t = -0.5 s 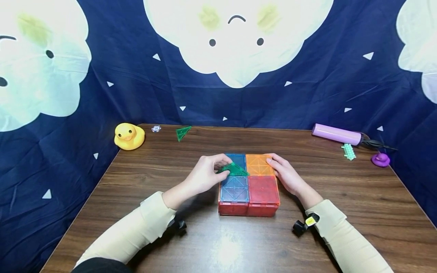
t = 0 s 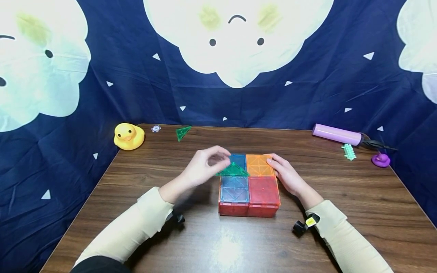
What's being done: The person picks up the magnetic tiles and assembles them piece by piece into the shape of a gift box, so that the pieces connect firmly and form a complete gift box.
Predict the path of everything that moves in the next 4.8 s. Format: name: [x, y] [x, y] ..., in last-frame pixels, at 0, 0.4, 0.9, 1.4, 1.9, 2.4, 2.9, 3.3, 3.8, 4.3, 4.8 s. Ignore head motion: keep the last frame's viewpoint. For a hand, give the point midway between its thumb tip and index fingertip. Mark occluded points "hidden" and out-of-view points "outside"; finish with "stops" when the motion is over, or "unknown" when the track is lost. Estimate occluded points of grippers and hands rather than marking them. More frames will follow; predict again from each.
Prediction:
green triangular magnetic tile: [182, 133] [182, 133] [184, 132] [182, 131] [186, 132] [219, 125] [261, 164] [263, 173] stops
left hand: [223, 158] [179, 123] [172, 129] [173, 132] [176, 128] [209, 124] [251, 161] [256, 172] [255, 172] stops

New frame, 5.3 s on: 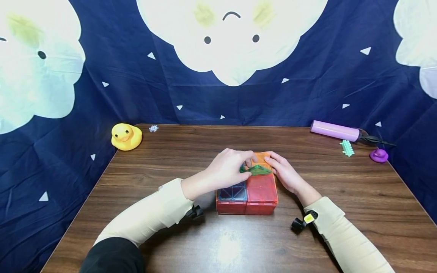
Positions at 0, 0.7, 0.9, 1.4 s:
left hand: [248, 170] [201, 146] [197, 162] [212, 189]
right hand: [256, 157] [258, 154] [267, 155] [266, 190]

